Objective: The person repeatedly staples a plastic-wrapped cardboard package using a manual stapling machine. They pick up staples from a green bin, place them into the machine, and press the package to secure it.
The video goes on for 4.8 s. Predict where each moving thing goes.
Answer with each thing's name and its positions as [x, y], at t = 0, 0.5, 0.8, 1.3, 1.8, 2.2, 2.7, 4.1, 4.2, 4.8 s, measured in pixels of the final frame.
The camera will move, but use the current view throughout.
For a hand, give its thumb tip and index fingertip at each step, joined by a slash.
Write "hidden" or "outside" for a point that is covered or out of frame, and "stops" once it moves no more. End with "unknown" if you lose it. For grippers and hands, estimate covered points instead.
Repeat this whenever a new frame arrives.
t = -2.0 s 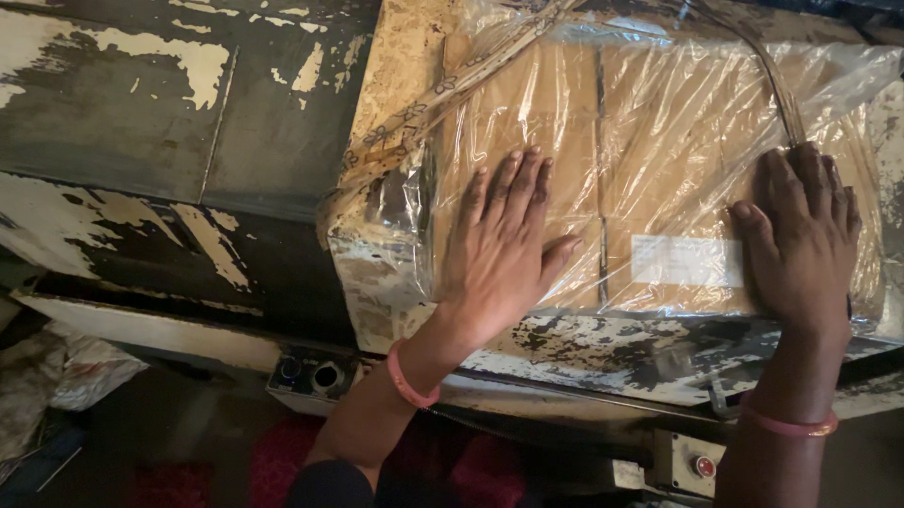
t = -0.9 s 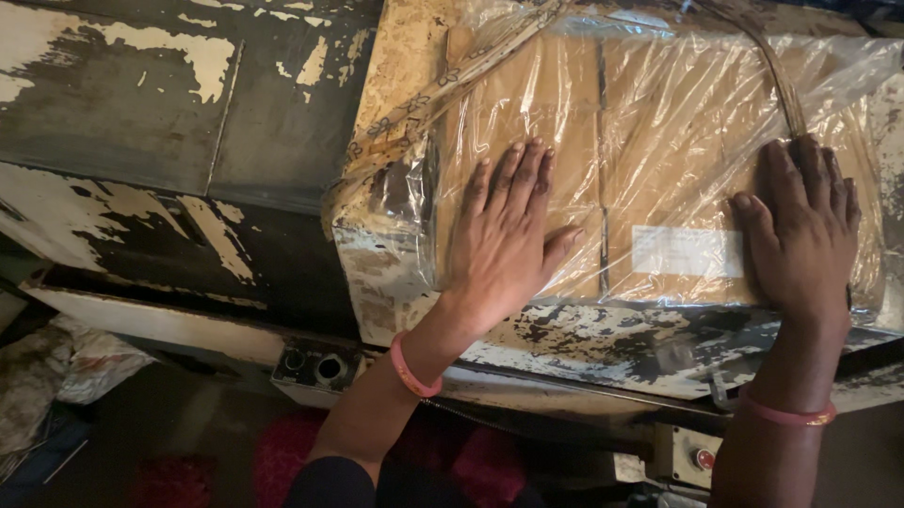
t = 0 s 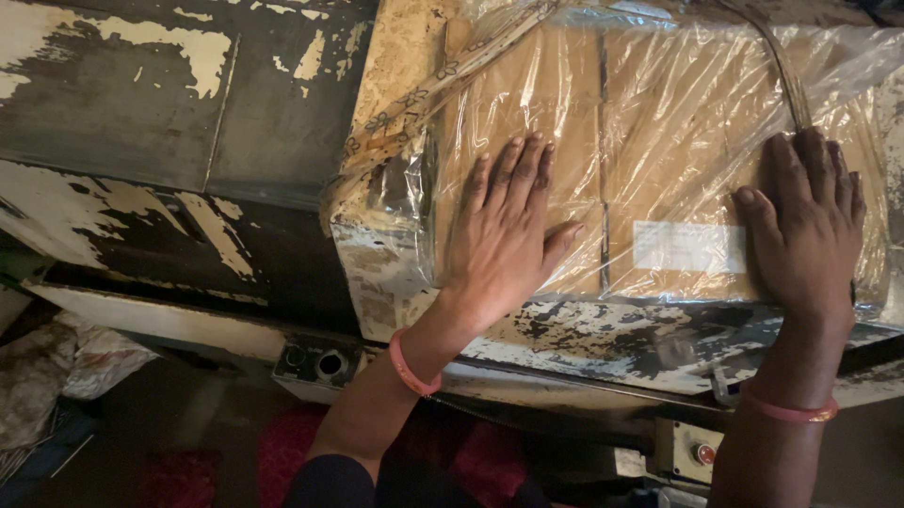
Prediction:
left hand: [579, 224]/[539, 146] [578, 223]/[540, 146] [578, 223]/[539, 145] [577, 222]/[540, 144] [574, 223]/[535, 144] [575, 221]/[536, 143] [572, 220]/[534, 142] [643, 334]/[640, 273] [695, 379]/[711, 323] [827, 382]/[807, 374]
right hand: [746, 188]/[784, 137] [746, 189]/[784, 136] [745, 188]/[785, 135] [745, 187]/[783, 134] [745, 182]/[784, 130] [743, 183]/[783, 128] [743, 185]/[781, 129] [780, 386]/[787, 387] [762, 423]/[765, 426] outside/[743, 500]

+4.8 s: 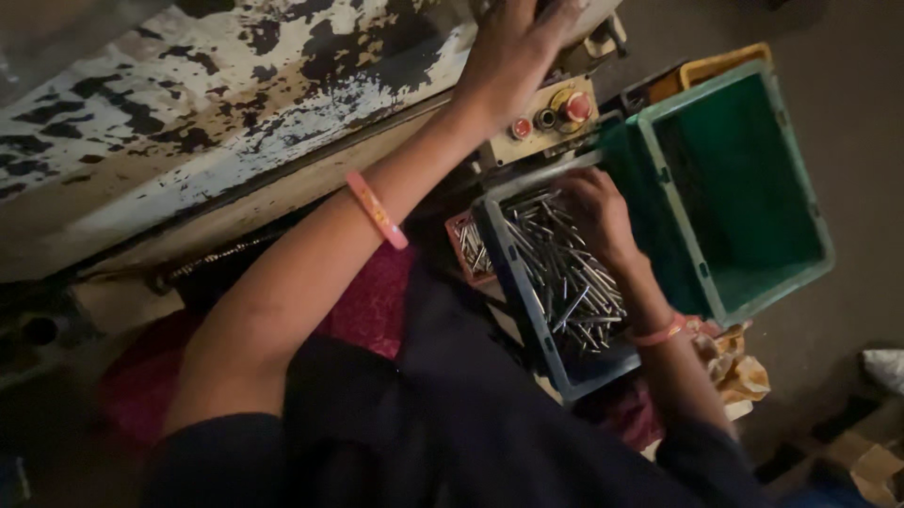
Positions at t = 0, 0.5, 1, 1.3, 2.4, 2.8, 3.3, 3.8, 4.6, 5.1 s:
sliding machine door covered with plastic-wrapped cardboard: [184, 56] [51, 59] outside outside outside stops
slim steel pin: hidden [555, 170] [392, 128] outside outside outside hidden hidden hidden hidden
left hand: [573, 6]/[562, 5] [500, 21]/[503, 50] [79, 205]/[138, 236] [42, 245]/[108, 262] [122, 252]/[154, 241] [132, 251]/[159, 244] outside [93, 349]/[93, 352] [42, 340]/[34, 354] [117, 247]/[73, 204]
right hand: [558, 203]/[557, 189] [564, 171]/[551, 158] [384, 131]/[383, 132] outside outside outside outside outside outside outside

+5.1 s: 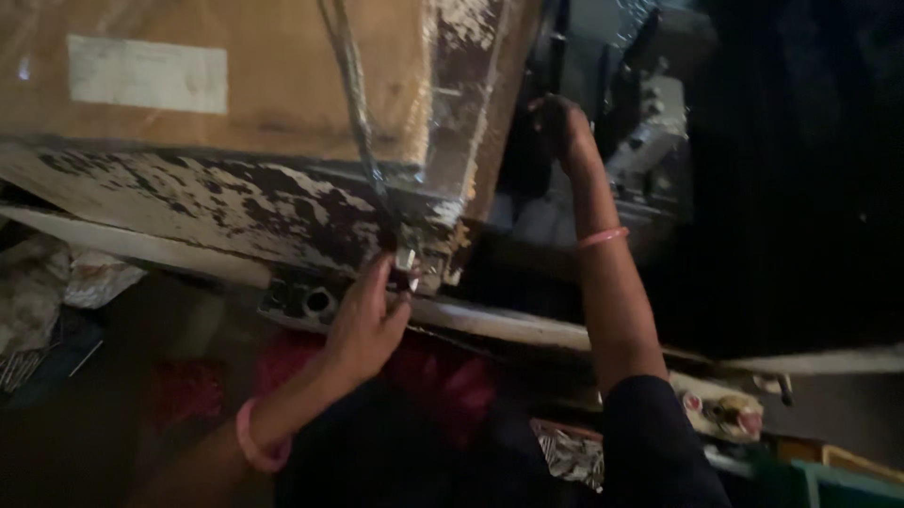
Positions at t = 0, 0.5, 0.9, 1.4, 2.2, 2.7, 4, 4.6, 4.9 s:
sliding machine door covered with plastic-wrapped cardboard: [141, 63] [264, 121] [403, 196] [547, 228] [568, 108] stops
left hand: [403, 299]/[403, 266] [422, 299]/[402, 253] [471, 330]/[440, 258] [669, 386]/[644, 303] [645, 289]/[663, 254] [487, 148]/[449, 54] [496, 158]/[469, 73] stops
right hand: [555, 90]/[537, 108] [562, 204]/[546, 209] [656, 356]/[658, 358] [685, 395]/[704, 394] [852, 311]/[866, 298] [694, 126]/[753, 60] [702, 132]/[750, 75] stops

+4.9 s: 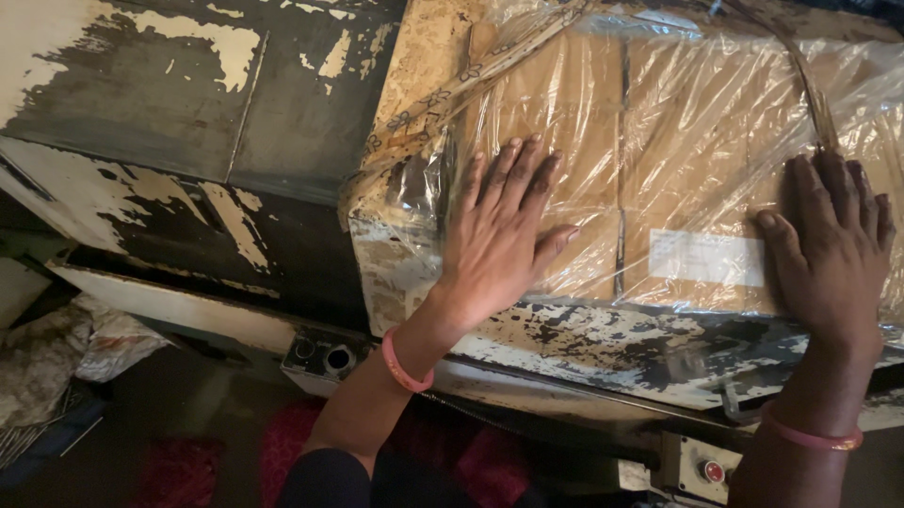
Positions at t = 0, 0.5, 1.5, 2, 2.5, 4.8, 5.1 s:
right hand: [764, 211]/[804, 159] [767, 211]/[805, 158] [765, 211]/[803, 159] [765, 210]/[806, 156] [769, 209]/[807, 156] [735, 461]/[738, 456] outside

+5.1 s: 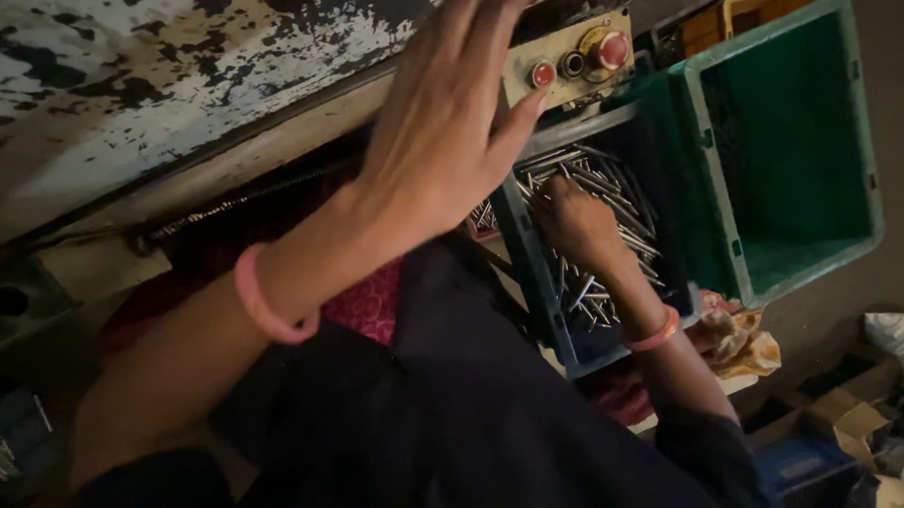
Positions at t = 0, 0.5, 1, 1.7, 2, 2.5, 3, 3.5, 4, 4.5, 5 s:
sliding machine door covered with plastic-wrapped cardboard: [155, 56] [155, 56] [65, 144] outside outside outside stops
slim steel pin: hidden [607, 187] [589, 167] [408, 70] outside outside outside hidden hidden hidden hidden
left hand: [538, 94]/outside outside outside [29, 202]/[78, 212] [78, 204]/[107, 217] [129, 208]/[128, 212] [131, 216]/[133, 217] [95, 295]/[69, 275] [30, 286]/[30, 289] [40, 310]/[65, 309] [49, 311]/[46, 320]
right hand: [534, 208]/[550, 199] [619, 201]/[619, 183] [586, 173]/[594, 162] [439, 57]/[419, 47] outside outside outside outside outside outside outside

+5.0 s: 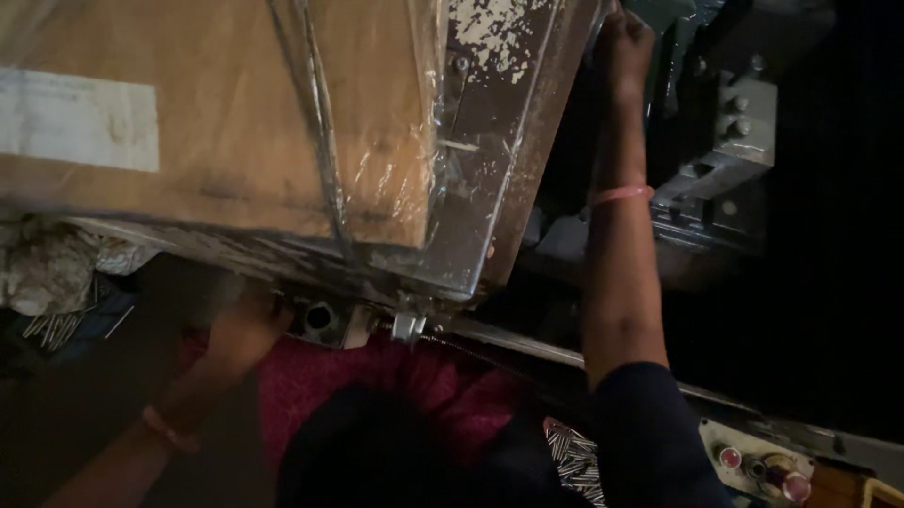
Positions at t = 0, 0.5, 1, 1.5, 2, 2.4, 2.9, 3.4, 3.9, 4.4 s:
sliding machine door covered with plastic-wrapped cardboard: [141, 85] [141, 85] [299, 183] [480, 246] [598, 299] [572, 204] [651, 203] stops
left hand: [287, 309]/[274, 309] [397, 337]/[392, 294] [410, 353]/[388, 304] [492, 383]/[483, 306] [724, 479]/[702, 377] [760, 481]/[796, 404] [643, 271]/[646, 138] [576, 211]/[555, 83] [581, 224]/[569, 99] [579, 227]/[567, 105]
right hand: [616, 10]/[601, 20] [640, 64]/[603, 98] [587, 258]/[581, 248] [724, 433]/[729, 433] [777, 489]/[782, 499] outside outside [863, 229]/outside [862, 252]/outside [862, 243]/outside

